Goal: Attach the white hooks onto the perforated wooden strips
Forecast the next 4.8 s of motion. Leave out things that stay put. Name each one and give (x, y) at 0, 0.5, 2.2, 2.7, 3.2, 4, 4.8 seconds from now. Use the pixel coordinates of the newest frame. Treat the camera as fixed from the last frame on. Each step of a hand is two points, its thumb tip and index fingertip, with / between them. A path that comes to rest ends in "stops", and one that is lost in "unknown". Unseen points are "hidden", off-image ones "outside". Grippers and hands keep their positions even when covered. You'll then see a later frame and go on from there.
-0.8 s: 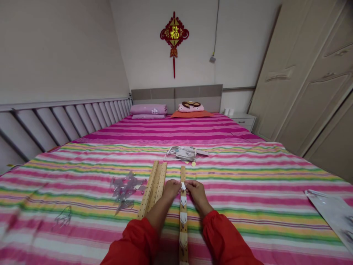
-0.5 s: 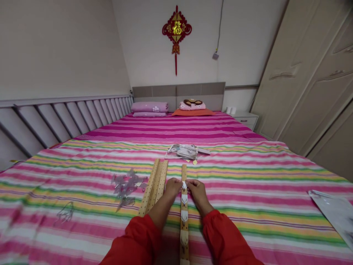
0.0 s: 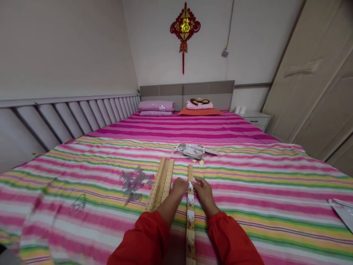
white plastic hook: hidden hidden hidden hidden (146, 187) (176, 172) (195, 170)
right hand: (192, 181)/(194, 179) (194, 181)/(195, 179) (197, 181)/(196, 181) (197, 181)/(196, 180) (197, 181)/(196, 181) (195, 181)/(196, 180) (196, 173)/(199, 174)

